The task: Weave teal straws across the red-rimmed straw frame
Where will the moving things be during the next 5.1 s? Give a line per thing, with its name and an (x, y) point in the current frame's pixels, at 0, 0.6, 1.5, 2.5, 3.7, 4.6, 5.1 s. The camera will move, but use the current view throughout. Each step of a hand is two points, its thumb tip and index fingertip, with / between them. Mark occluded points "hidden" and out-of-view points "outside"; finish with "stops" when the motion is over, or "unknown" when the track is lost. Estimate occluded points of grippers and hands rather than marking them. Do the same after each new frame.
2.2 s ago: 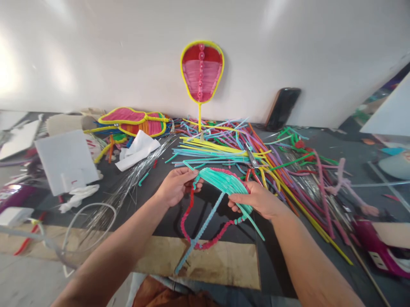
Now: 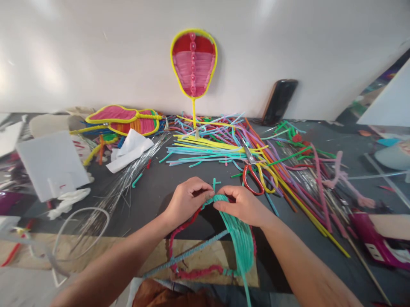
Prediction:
red-rimmed fan frame with teal weave: (215, 236) (215, 236) (211, 196) (222, 203) (211, 219) (215, 191) (215, 191)
left hand: (213, 192)/(214, 194) (216, 202)/(213, 202) (191, 172)/(192, 175) (205, 180)/(205, 185) (205, 191)/(205, 191) (196, 173)/(198, 172) (196, 173)/(197, 172)
right hand: (215, 205)/(217, 205) (216, 203)/(219, 204) (260, 162)/(253, 158) (210, 200)/(203, 198) (230, 182)/(222, 177) (240, 170)/(245, 172) (241, 168)/(244, 170)

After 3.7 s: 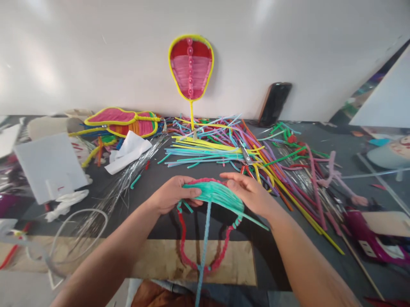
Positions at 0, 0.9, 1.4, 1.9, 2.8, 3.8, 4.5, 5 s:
red-rimmed fan frame with teal weave: (209, 218) (212, 191) (212, 191) (213, 192) (207, 211) (204, 215) stops
left hand: (203, 191)/(203, 191) (194, 173)/(196, 172) (194, 174)/(195, 173) (194, 173)/(194, 173) (197, 194)/(196, 176) (201, 197)/(199, 187) stops
right hand: (227, 182)/(219, 177) (236, 170)/(242, 172) (237, 168)/(240, 170) (240, 171)/(242, 169) (225, 182)/(225, 179) (220, 184)/(227, 181) (214, 195)/(214, 196) (224, 183)/(216, 196)

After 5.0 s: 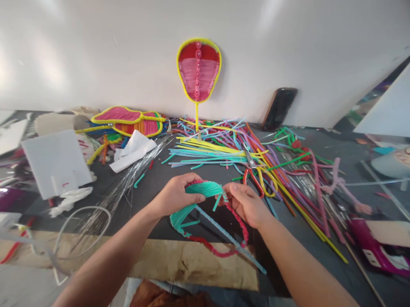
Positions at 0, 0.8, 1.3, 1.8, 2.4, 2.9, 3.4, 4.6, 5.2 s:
red-rimmed fan frame with teal weave: (207, 217) (209, 218) (210, 220) (224, 186) (221, 191) (229, 208) (231, 209) (231, 213) (223, 212)
left hand: (205, 198)/(204, 189) (206, 199)/(205, 191) (209, 199)/(208, 185) (199, 171)/(199, 177) (198, 172)/(196, 175) (209, 184)/(208, 184) (213, 195)/(211, 189) (209, 194)/(208, 184) (203, 180)/(201, 180)
right hand: (230, 186)/(221, 198) (225, 187)/(220, 200) (221, 190)/(223, 202) (250, 168)/(245, 173) (247, 174)/(252, 161) (217, 194)/(212, 195) (221, 189)/(220, 195) (216, 194)/(216, 196) (237, 177)/(234, 170)

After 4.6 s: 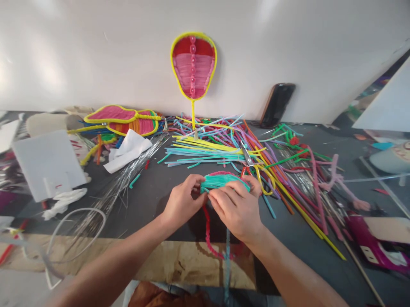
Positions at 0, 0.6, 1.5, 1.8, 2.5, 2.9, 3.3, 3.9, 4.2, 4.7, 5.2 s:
red-rimmed fan frame with teal weave: (227, 213) (219, 212) (221, 214) (222, 214) (220, 217) (219, 223) (220, 223) (214, 210) (211, 205) (214, 201) (217, 194)
left hand: (205, 193)/(204, 183) (198, 179)/(197, 180) (202, 182)/(196, 185) (201, 184)/(195, 182) (205, 187)/(197, 191) (198, 175)/(202, 190) (201, 180)/(202, 192) (198, 178)/(193, 184) (192, 173)/(190, 180) (189, 182)/(196, 187) (186, 215)/(203, 204)
right hand: (211, 194)/(211, 196) (233, 176)/(231, 169) (231, 178)/(227, 178) (231, 178)/(226, 178) (228, 181)/(224, 180) (226, 184)/(221, 183) (225, 184)/(222, 183) (230, 179)/(224, 173) (230, 179)/(224, 177) (235, 177)/(234, 176) (238, 172)/(238, 174)

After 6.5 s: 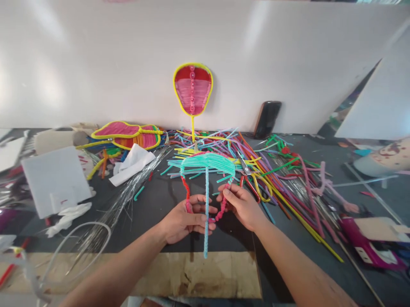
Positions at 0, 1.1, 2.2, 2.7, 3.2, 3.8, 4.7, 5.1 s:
red-rimmed fan frame with teal weave: (207, 186) (208, 184) (209, 186) (194, 174) (200, 181) (199, 206) stops
left hand: (208, 220)/(209, 202) (213, 218)/(209, 209) (215, 219)/(210, 210) (205, 206)/(202, 198) (182, 182)/(184, 177) (164, 183)/(149, 165) (164, 236)/(160, 217) (163, 236)/(161, 216)
right hand: (225, 189)/(220, 190) (228, 186)/(226, 189) (236, 180)/(230, 182) (206, 221)/(210, 223) (205, 225)/(213, 229) (210, 260)/(210, 257) (259, 264)/(252, 254) (259, 263)/(252, 254)

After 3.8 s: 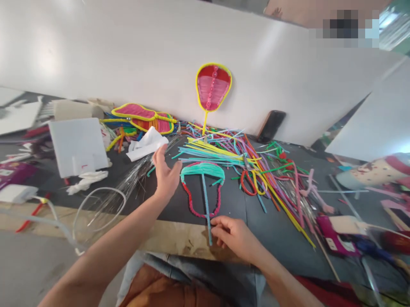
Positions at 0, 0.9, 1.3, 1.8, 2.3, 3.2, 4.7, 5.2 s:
red-rimmed fan frame with teal weave: (203, 189) (203, 189) (203, 189) (203, 192) (212, 213) (211, 213) (206, 223) (227, 201)
left hand: (179, 162)/(168, 145) (172, 208)/(169, 192) (172, 208)/(171, 192) (213, 267)/(219, 230) (205, 242)/(220, 226) (214, 222)/(211, 191) (204, 187)/(208, 187) (199, 166)/(202, 170)
right hand: (212, 230)/(210, 230) (251, 238)/(246, 230) (251, 236)/(246, 230) (247, 203)/(240, 202) (240, 177)/(231, 172) (219, 202)/(216, 183) (235, 171)/(235, 159) (243, 173)/(240, 174)

